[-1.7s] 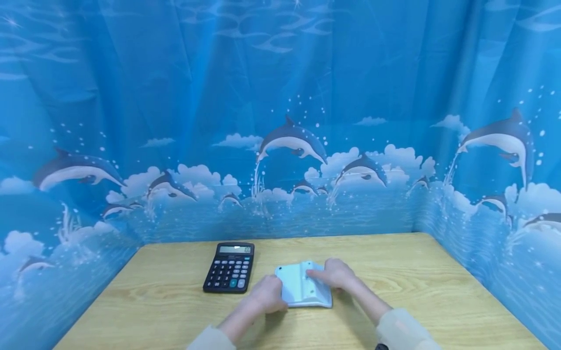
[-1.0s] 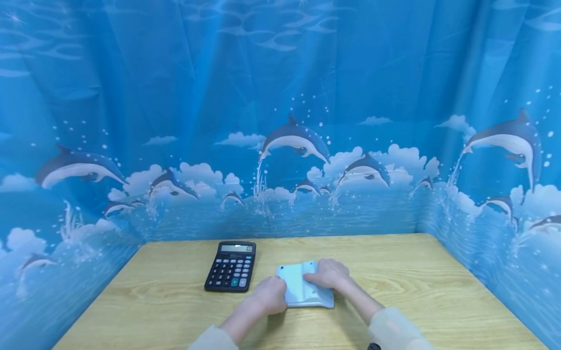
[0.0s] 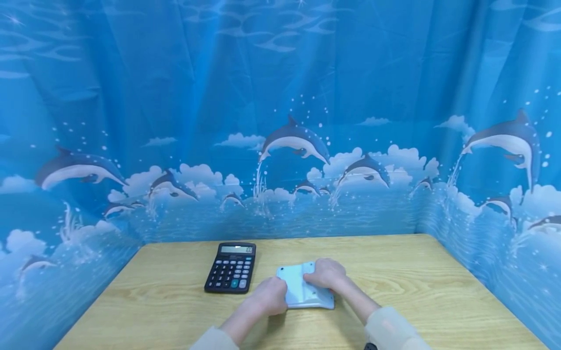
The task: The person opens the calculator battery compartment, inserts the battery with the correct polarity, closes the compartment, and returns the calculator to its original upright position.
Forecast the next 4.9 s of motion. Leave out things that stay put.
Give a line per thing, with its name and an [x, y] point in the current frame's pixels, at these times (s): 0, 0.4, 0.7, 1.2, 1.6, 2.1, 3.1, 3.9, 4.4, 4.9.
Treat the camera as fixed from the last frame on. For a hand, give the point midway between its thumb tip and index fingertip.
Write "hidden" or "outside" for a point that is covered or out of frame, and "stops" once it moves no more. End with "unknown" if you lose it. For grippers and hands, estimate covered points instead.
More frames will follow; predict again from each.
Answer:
light blue battery cover: [311, 277] [311, 276] [311, 276] [311, 276] [310, 276] [311, 276] [311, 276] [334, 267] hidden hidden
right hand: [310, 280] [310, 279] [310, 279] [309, 279] [309, 279] [309, 279] [311, 275] [335, 262] [361, 263] [370, 266]

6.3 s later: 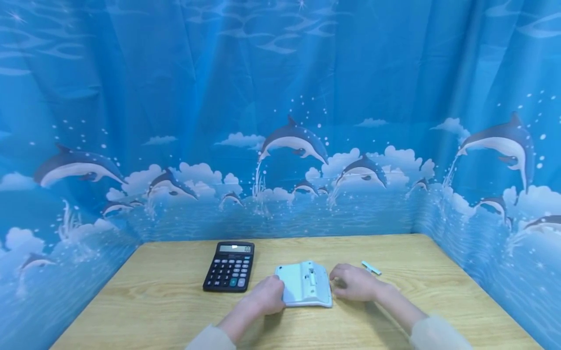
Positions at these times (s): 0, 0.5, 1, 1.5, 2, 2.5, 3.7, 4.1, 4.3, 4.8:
green battery: hidden hidden [246, 321] [241, 322] [235, 323] [242, 310] [284, 275] [293, 273] [297, 272] [300, 270]
left hand: [280, 302] [280, 302] [276, 305] [253, 320] [252, 319] [254, 300] [285, 262] [293, 263] [297, 263] [299, 259]
right hand: [332, 286] [322, 300] stops

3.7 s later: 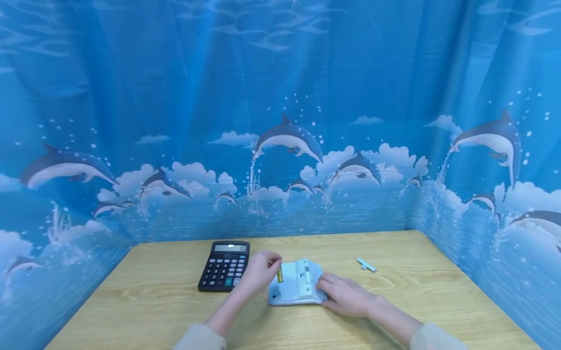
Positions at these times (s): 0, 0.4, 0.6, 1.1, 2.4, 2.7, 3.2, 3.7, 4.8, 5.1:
green battery: [280, 274] [288, 272] [292, 271] [295, 268] [305, 268] [305, 267] hidden hidden [308, 275] [308, 275]
left hand: [281, 261] [288, 262] [292, 262] [295, 258] [304, 268] [302, 268] [307, 273] [308, 277] [305, 268] [306, 269]

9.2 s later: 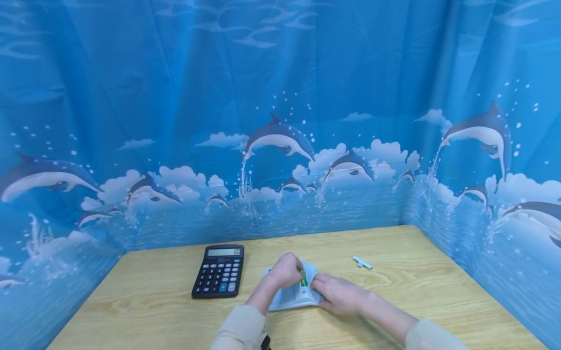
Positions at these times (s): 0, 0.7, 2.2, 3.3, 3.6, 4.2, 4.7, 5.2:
left hand: [299, 275] [299, 275] [300, 276] [301, 280] [296, 285] [286, 299] [284, 304] [283, 304]
right hand: [314, 297] [314, 297] [316, 298] [316, 298] [317, 299] [319, 300] [323, 288] [335, 272]

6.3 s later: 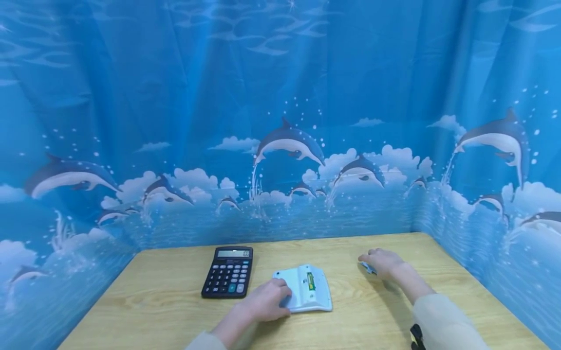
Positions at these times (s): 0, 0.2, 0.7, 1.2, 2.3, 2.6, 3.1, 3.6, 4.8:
light blue battery cover: [367, 267] [368, 267] [367, 270] [365, 273] [360, 273] [353, 272] [340, 272] [327, 274] [310, 278]
right hand: [370, 264] [370, 266] [369, 278] [366, 278] [359, 275] [352, 273] [339, 273] [327, 276] [310, 281]

